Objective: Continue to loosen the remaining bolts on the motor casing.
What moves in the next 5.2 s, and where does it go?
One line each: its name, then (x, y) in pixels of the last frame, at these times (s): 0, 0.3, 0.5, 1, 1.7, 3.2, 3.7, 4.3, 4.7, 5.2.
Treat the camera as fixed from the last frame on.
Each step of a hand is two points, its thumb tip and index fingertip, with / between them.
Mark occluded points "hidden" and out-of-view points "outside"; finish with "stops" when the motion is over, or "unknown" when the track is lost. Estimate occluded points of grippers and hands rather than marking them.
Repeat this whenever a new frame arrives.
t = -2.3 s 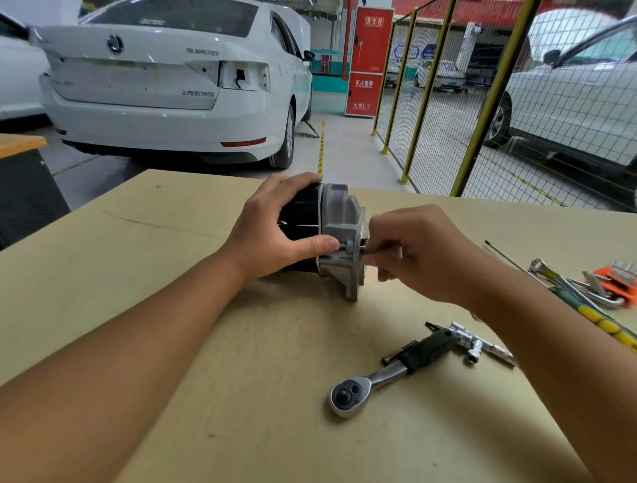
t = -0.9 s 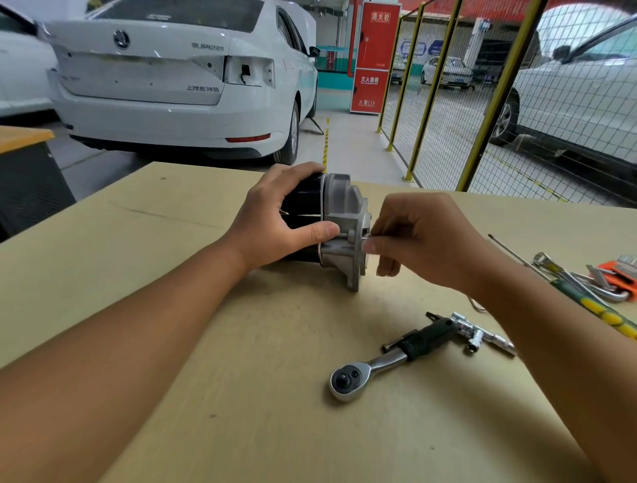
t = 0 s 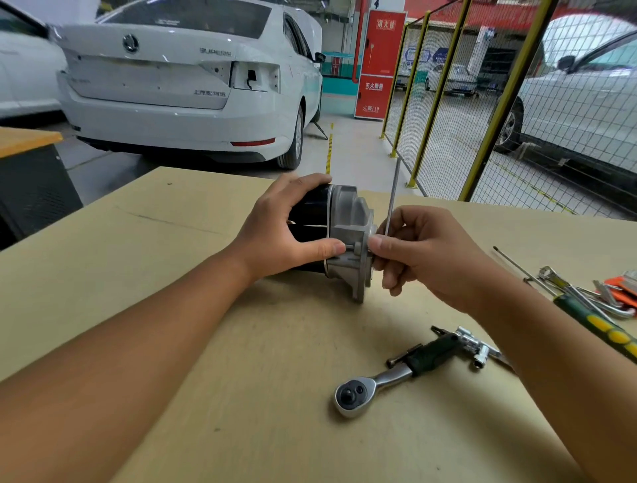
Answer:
silver L-shaped hex key: (392, 199) (392, 203) (389, 271) (361, 295) (405, 254) (383, 249) (384, 251) (379, 251) (380, 251) (375, 250)
right hand: (370, 243)/(378, 246) (372, 246)/(387, 245) (373, 266)/(378, 264) (373, 284)/(379, 265) (432, 251)/(422, 261) (390, 248)/(391, 260) (380, 252)/(385, 252) (382, 249)/(393, 262) (382, 245)/(377, 250) (381, 238)/(389, 255)

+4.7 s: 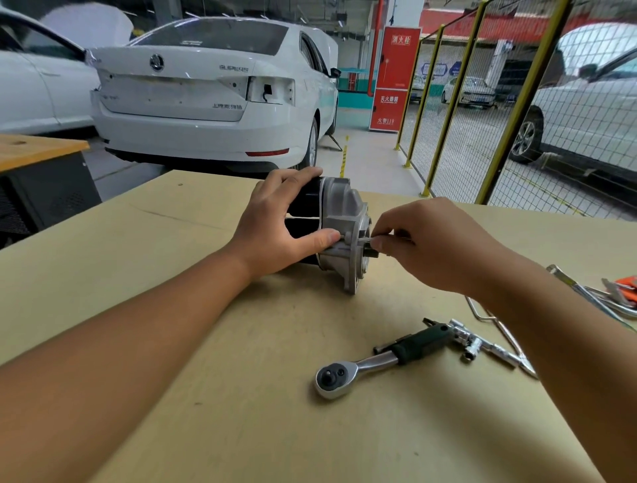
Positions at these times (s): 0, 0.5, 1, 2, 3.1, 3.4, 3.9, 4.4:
silver L-shaped hex key: (370, 240) (365, 240) (368, 239) (368, 238) (368, 240) (372, 240) (374, 242) (405, 247)
left hand: (334, 232)/(319, 173) (334, 232)/(317, 173) (333, 231)/(316, 172) (335, 232)/(316, 171) (322, 204)/(311, 167) (331, 224)/(310, 172) (346, 230)/(337, 181) (377, 241)/(376, 237)
right hand: (372, 234)/(368, 240) (371, 227)/(380, 245) (366, 238)/(372, 246) (380, 226)/(382, 241) (375, 235)/(385, 246) (374, 235)/(384, 239) (366, 245)/(378, 240) (390, 220)/(390, 216)

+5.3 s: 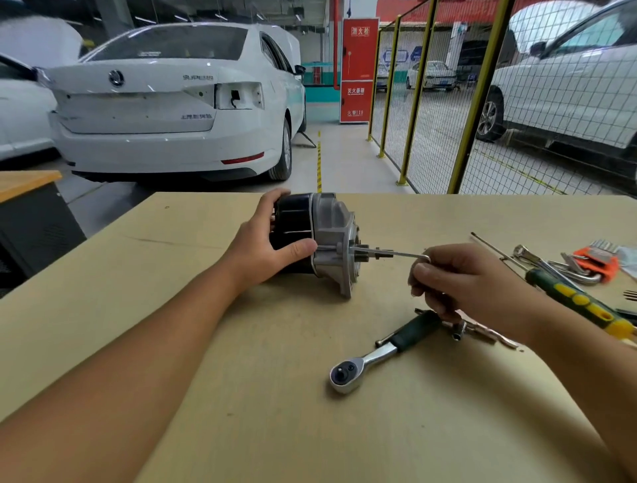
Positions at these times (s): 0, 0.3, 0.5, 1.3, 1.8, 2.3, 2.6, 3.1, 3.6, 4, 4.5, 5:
silver L-shaped hex key: (400, 254) (401, 255) (399, 254) (396, 254) (409, 251) (398, 255) (401, 256) (389, 251) (395, 255) (384, 256) stops
black and silver starter motor: (315, 241) (317, 243) (321, 244) (325, 245) (326, 246) stops
small chrome socket: (459, 332) (474, 339) (482, 349) (513, 374) (542, 386) (542, 386) hidden hidden hidden hidden hidden hidden
left hand: (316, 243)/(294, 194) (326, 248)/(297, 195) (328, 248)/(300, 195) (334, 251)/(306, 196) (334, 252)/(307, 196) (335, 252)/(305, 195) (336, 251)/(305, 196) stops
right hand: (415, 271)/(416, 291) (417, 260)/(410, 277) (410, 248)/(429, 272) (418, 249)/(431, 217) (441, 226)/(407, 245) (413, 252)/(409, 259) (408, 257)/(407, 253) (406, 245)/(407, 255) (398, 256)/(401, 254) (390, 251)/(391, 256) (384, 269)/(385, 258) (391, 245)/(383, 247)

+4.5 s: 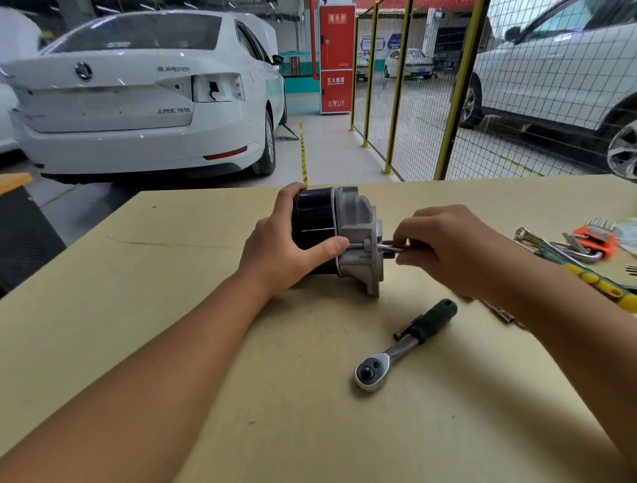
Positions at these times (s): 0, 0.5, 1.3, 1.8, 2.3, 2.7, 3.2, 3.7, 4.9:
silver L-shaped hex key: (393, 248) (396, 250) (396, 244) (401, 244) (399, 245) (400, 248) (426, 225) (429, 229) (428, 242)
right hand: (396, 259)/(396, 248) (403, 234)/(394, 237) (398, 240)/(398, 245) (394, 242)/(405, 239) (399, 233)/(402, 235) (401, 232)/(413, 243) (428, 215)/(421, 238) (454, 190)/(426, 223) (467, 248)/(431, 239)

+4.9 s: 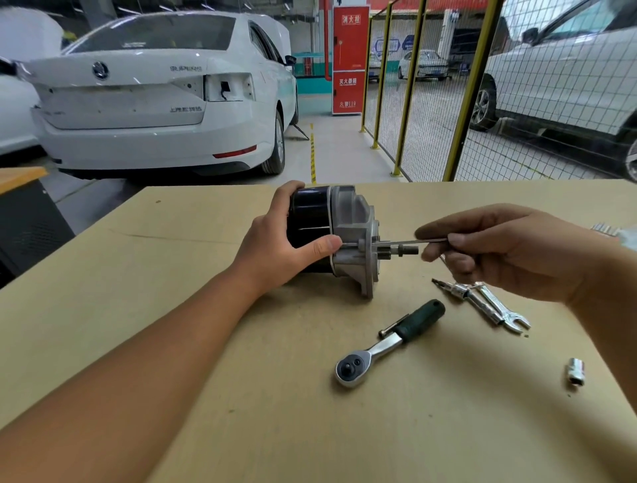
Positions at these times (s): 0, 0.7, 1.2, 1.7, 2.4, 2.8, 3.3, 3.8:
right hand: (454, 248)/(419, 237) (455, 245)/(426, 251) (446, 249)/(432, 264) (454, 257)/(443, 261) (452, 249)/(433, 241) (446, 227)/(446, 229) (466, 241)/(442, 226) (446, 246)/(435, 245)

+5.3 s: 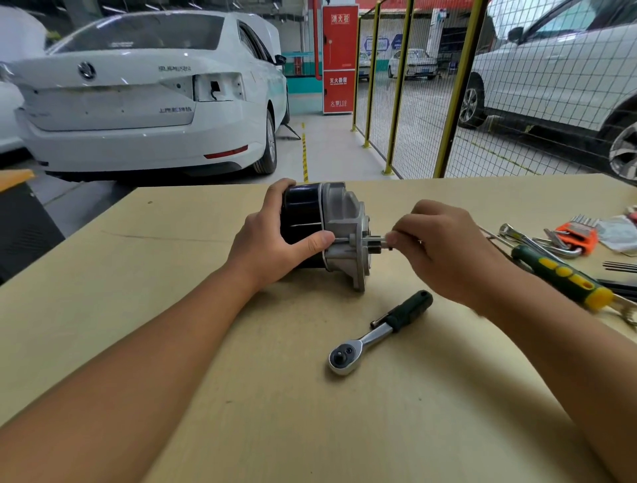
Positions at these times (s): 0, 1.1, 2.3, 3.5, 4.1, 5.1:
silver L-shaped hex key: (378, 244) (346, 235) (357, 235) stops
black and silver starter motor: (324, 230) (300, 229) (309, 231) stops
left hand: (331, 233)/(296, 183) (307, 224)/(274, 184) (309, 219)/(278, 182) (318, 225)/(297, 178) (316, 223)/(296, 177) (316, 231)/(295, 177)
right hand: (388, 234)/(391, 237) (342, 232)/(348, 230) (353, 238)/(370, 236) (365, 228)/(371, 241) (367, 234)/(380, 243) (354, 236)/(372, 231)

